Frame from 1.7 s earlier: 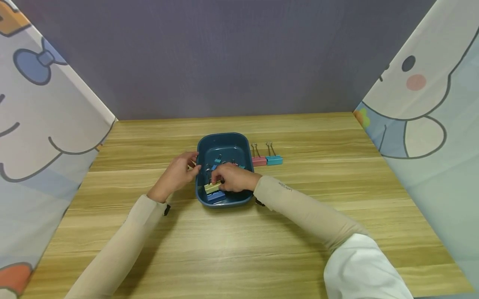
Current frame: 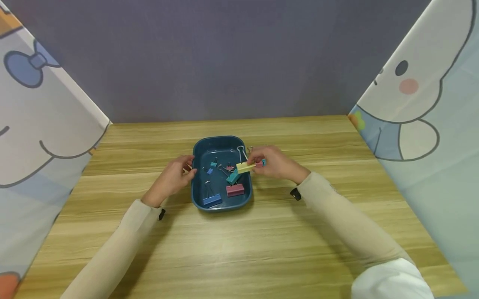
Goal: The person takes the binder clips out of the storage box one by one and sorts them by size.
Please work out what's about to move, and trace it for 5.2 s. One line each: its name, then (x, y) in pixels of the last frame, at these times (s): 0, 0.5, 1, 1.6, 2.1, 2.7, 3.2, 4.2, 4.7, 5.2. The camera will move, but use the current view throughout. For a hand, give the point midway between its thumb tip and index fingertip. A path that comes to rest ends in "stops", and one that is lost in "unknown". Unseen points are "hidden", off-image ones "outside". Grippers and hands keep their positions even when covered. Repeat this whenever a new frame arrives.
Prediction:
yellow binder clip: (245, 167) (254, 165) (256, 165) (266, 161) (271, 160) (280, 158) (284, 159) stops
right hand: (251, 170) (260, 167) (264, 167) (272, 164) (278, 164) (287, 161) (292, 161) stops

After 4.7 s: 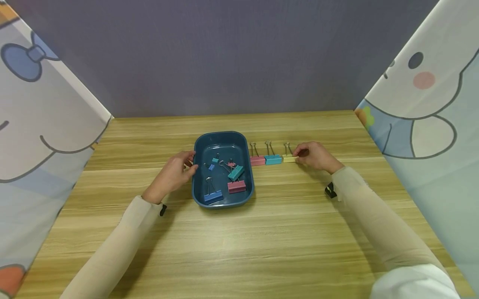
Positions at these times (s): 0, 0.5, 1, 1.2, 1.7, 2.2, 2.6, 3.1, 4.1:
right hand: (297, 159) (297, 159) (291, 156) (289, 156) (285, 160) (281, 161) (277, 161) (264, 163) (242, 169)

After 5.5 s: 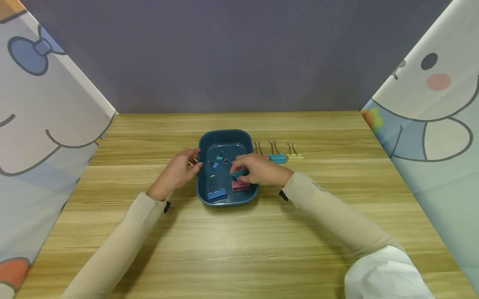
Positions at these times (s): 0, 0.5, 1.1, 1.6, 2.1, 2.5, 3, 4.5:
large blue binder clip: (217, 194) (217, 194) (217, 194) (216, 196) (216, 196) (217, 195) (220, 183) (260, 166)
right hand: (234, 180) (223, 189) (216, 196) (215, 198) (215, 200) (216, 199) (220, 188) (263, 170)

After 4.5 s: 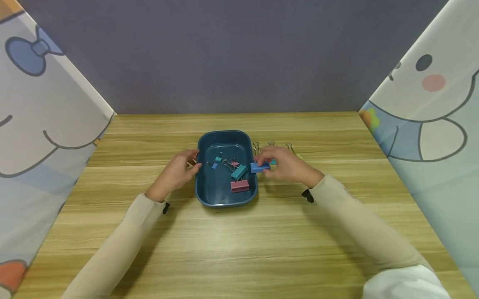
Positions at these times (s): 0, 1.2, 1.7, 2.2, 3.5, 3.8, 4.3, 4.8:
large blue binder clip: (260, 167) (267, 186) stops
right hand: (263, 171) (271, 191) (270, 190) (268, 186) (242, 178) (237, 180) (235, 186) (237, 189)

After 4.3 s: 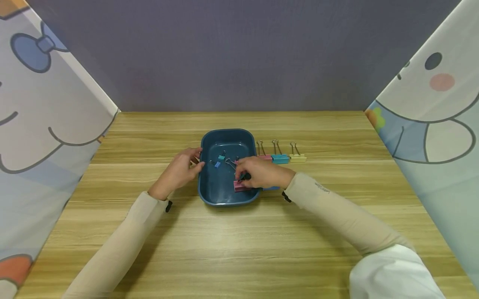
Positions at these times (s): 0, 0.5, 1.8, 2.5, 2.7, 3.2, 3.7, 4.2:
large pink binder clip: (242, 185) (242, 185) (238, 186) (238, 188) (238, 187) (238, 185) (241, 177) (250, 172)
large teal binder clip: (241, 172) (241, 172) (229, 173) (229, 174) (226, 173) stops
right hand: (238, 186) (240, 189) (236, 188) (236, 192) (236, 191) (236, 190) (239, 182) (250, 176)

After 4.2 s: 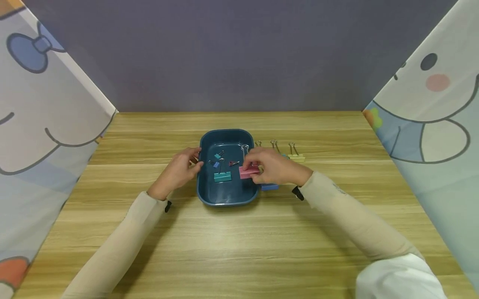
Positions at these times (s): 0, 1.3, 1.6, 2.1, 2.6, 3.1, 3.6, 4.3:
large pink binder clip: (249, 172) (283, 174) (291, 180) (293, 188) stops
right hand: (249, 176) (282, 179) (291, 184) (297, 192) (297, 193) (295, 193) (287, 188) (259, 166)

